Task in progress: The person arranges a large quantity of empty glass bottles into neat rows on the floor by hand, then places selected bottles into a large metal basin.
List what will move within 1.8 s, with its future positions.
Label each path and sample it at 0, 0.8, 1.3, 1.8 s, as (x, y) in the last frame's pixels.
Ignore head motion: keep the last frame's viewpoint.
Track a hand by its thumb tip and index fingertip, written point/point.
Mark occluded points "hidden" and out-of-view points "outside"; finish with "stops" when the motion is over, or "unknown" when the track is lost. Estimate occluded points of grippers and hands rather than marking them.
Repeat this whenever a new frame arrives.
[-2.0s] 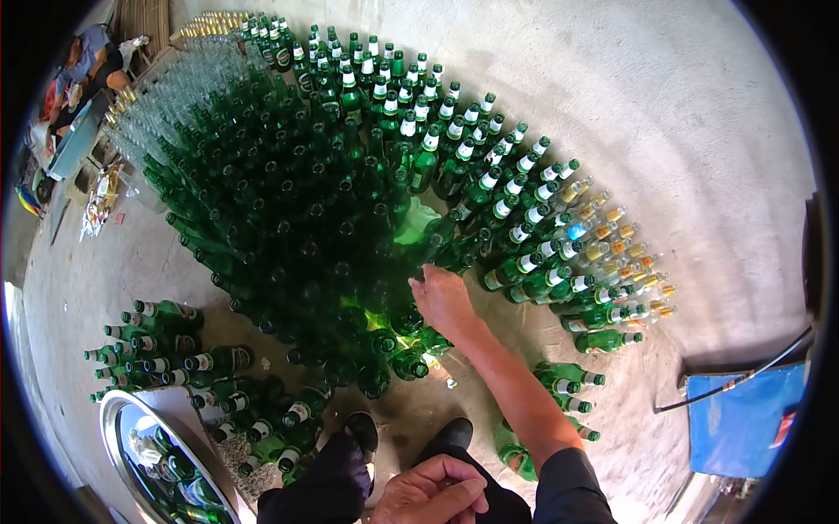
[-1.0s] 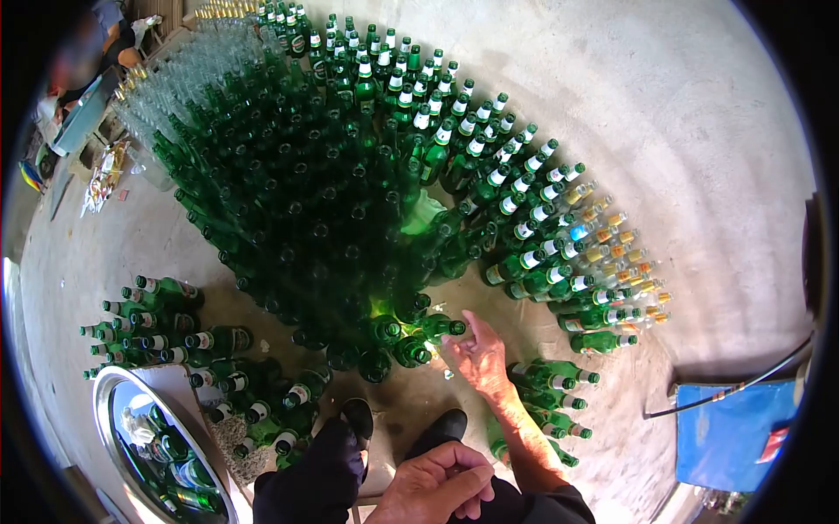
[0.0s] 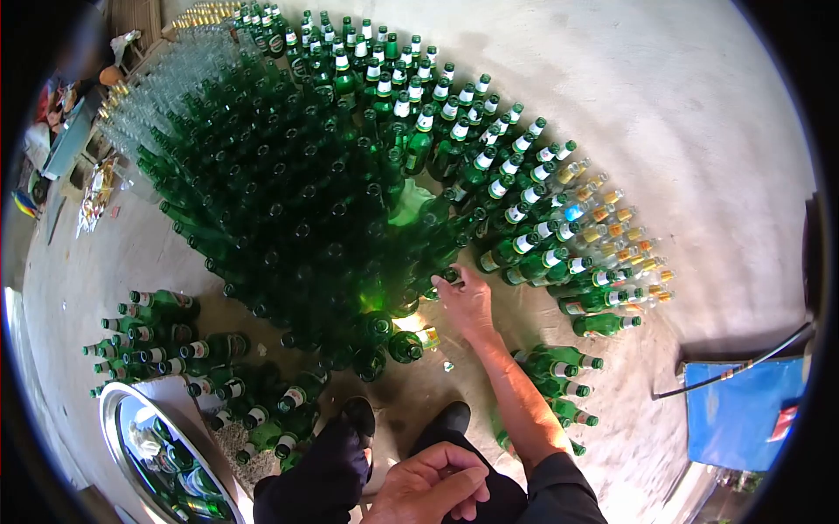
unlabelled green glass bottle: (405, 346) (409, 346) (474, 325) (550, 177)
left hand: (475, 470)/(479, 472) (472, 474)/(476, 476) (489, 461)/(490, 468) (495, 457)/(497, 461)
right hand: (437, 278)/(448, 269) (409, 358)/(421, 339) (490, 325)/(498, 313) (593, 199)/(600, 187)

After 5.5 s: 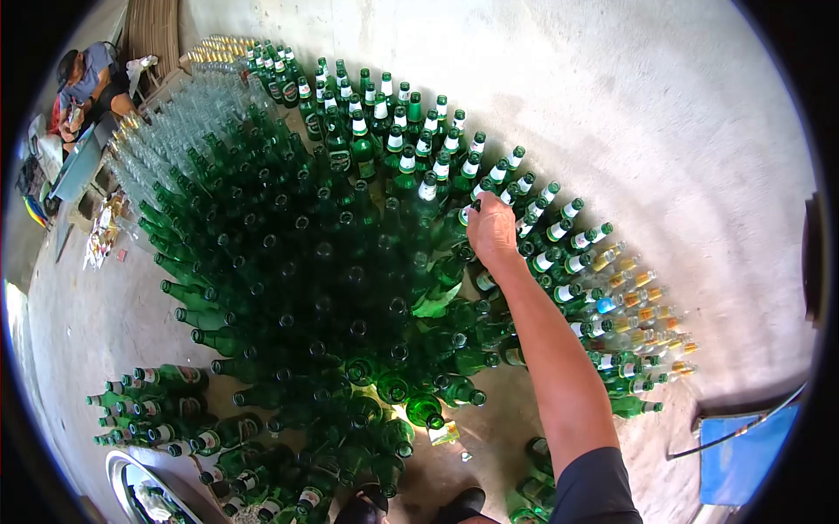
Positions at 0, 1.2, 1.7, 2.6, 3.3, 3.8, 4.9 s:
unlabelled green glass bottle: (387, 472) (387, 472) (387, 472) (387, 472) (431, 495) (560, 422) (510, 292)

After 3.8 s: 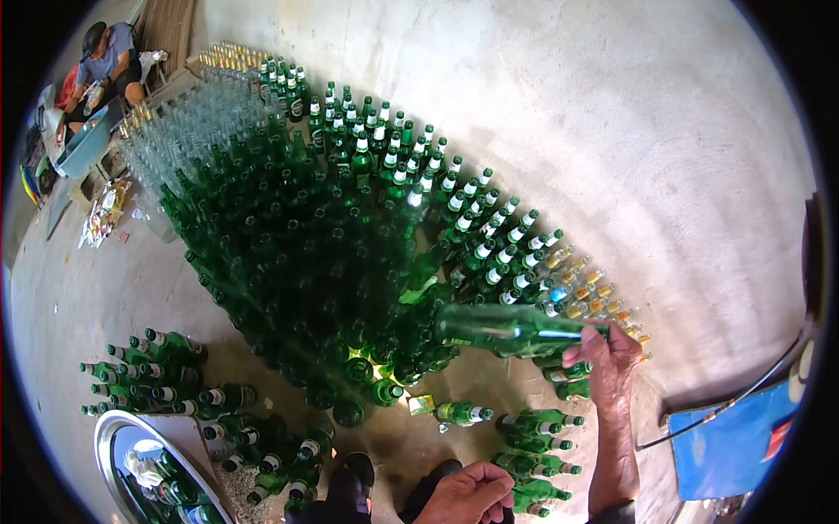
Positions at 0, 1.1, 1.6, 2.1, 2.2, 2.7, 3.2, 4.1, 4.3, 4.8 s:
unlabelled green glass bottle: (514, 330) (476, 265) (450, 276) (450, 273) (452, 273) (452, 273) (452, 273) hidden hidden hidden
green bottle with white neck label: hidden (477, 254) (477, 254) (477, 254) (477, 254) (477, 254) (472, 260) (515, 246) (539, 292) (440, 449)
left hand: (510, 478)/(512, 485) (502, 461)/(504, 465) (499, 455)/(500, 462) (499, 451)/(499, 457) (499, 451)/(499, 457) (501, 451)/(501, 458) (495, 443)/(496, 451) (503, 459)/(503, 466) (515, 477)/(516, 482) (530, 513)/(529, 515)
right hand: (587, 328)/(580, 327) (495, 266)/(505, 265) (460, 263)/(473, 269) (457, 262)/(474, 259) (462, 262)/(472, 266) (503, 252)/(507, 240) (483, 255)/(486, 243) (551, 250)/(556, 237) (594, 305)/(600, 289) (466, 451)/(469, 438)

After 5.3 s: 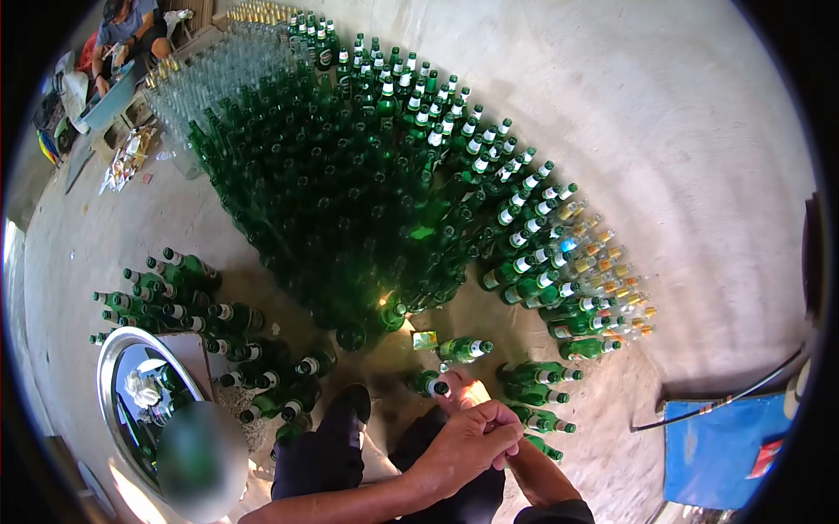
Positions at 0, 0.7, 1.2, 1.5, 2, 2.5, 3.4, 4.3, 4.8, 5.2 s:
green bottle with white neck label: (494, 227) (494, 227) (494, 227) (496, 224) (490, 227) (510, 218) (490, 386) (484, 379) stops
left hand: (520, 427)/(520, 433) (508, 437)/(507, 443) (504, 425)/(503, 429) (500, 406)/(498, 411) (494, 386)/(494, 392) (498, 393)/(497, 401) (525, 476)/(516, 466) (524, 461)/(515, 457) (523, 467)/(514, 465) (521, 469)/(517, 466)
right hand: (436, 394)/(443, 381) (460, 391)/(459, 372) (521, 228)/(529, 213) (509, 219)/(513, 205) (506, 220)/(506, 212) (535, 215)/(541, 205) (510, 396)/(520, 385) (514, 370)/(531, 361) (543, 297)/(555, 287) (533, 275)/(544, 253)

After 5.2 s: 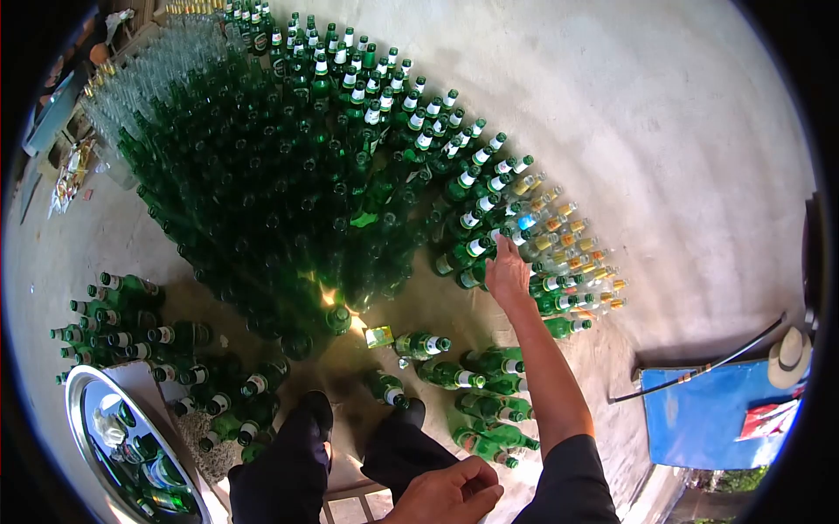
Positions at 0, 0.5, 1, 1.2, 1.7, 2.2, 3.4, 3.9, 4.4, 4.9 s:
green bottle with white neck label: (461, 255) (455, 259) (452, 319) (447, 338) (451, 346) stops
green bottle with white neck label: (459, 227) (459, 227) (459, 227) (459, 227) (459, 227) (458, 225) (440, 313) stops
left hand: (494, 492)/(489, 488) (493, 487)/(489, 486) (488, 489)/(486, 488) (485, 484)/(483, 487) (484, 486)/(480, 489) (481, 479)/(479, 482) (469, 477)/(469, 481) (466, 482)/(464, 483) (458, 480)/(458, 481) (450, 475)/(450, 478)
right hand: (490, 261)/(500, 235) (470, 256)/(481, 241) (473, 319)/(486, 318) (468, 344)/(482, 342) (471, 345)/(487, 340) (472, 225)/(481, 201) (465, 317)/(469, 309) (459, 323)/(464, 314) (446, 315)/(464, 297) (453, 305)/(476, 279)

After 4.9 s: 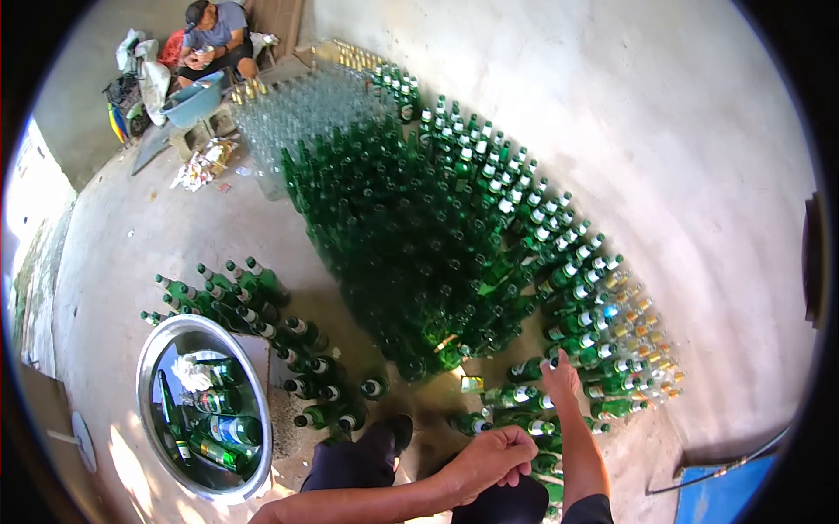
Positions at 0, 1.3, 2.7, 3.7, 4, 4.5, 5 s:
left hand: (535, 448)/(533, 454) (230, 421)/(201, 402) (193, 440)/(179, 434) (191, 435)/(175, 430) (196, 451)/(170, 434) (233, 468)/(215, 441) (232, 459)/(213, 436)
right hand: (543, 364)/(564, 347) (542, 450)/(547, 440) (475, 491)/(477, 482) (439, 509)/(439, 502) (432, 511)/(432, 505) (422, 513)/(421, 508) (413, 511)/(412, 506)

